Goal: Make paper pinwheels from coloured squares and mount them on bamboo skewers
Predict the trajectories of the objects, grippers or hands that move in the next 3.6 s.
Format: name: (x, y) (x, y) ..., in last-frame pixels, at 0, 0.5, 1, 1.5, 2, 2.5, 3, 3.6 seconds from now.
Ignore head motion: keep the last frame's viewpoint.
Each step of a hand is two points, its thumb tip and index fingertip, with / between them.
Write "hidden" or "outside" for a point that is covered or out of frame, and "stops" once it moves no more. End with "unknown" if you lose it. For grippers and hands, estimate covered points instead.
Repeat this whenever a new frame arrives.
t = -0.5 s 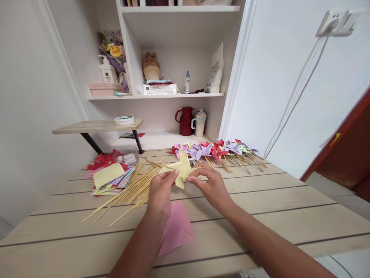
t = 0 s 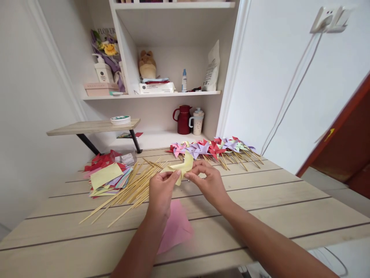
yellow folded paper pinwheel: (182, 168) (183, 168) (181, 168) (187, 171) (191, 176) (191, 173) (190, 177) (190, 179)
left hand: (183, 170)/(180, 171) (186, 171)/(183, 170) (180, 169)/(177, 169) (181, 173)/(185, 174) (184, 174)/(186, 176) (190, 177)/(186, 169) (189, 177)/(187, 176) (189, 177)/(188, 178)
right hand: (185, 173)/(190, 180) (186, 172)/(191, 179) (192, 166)/(194, 152) (185, 175)/(185, 164) (187, 177)/(189, 177) (191, 174)/(193, 175) (189, 179)/(192, 180) (189, 179)/(192, 180)

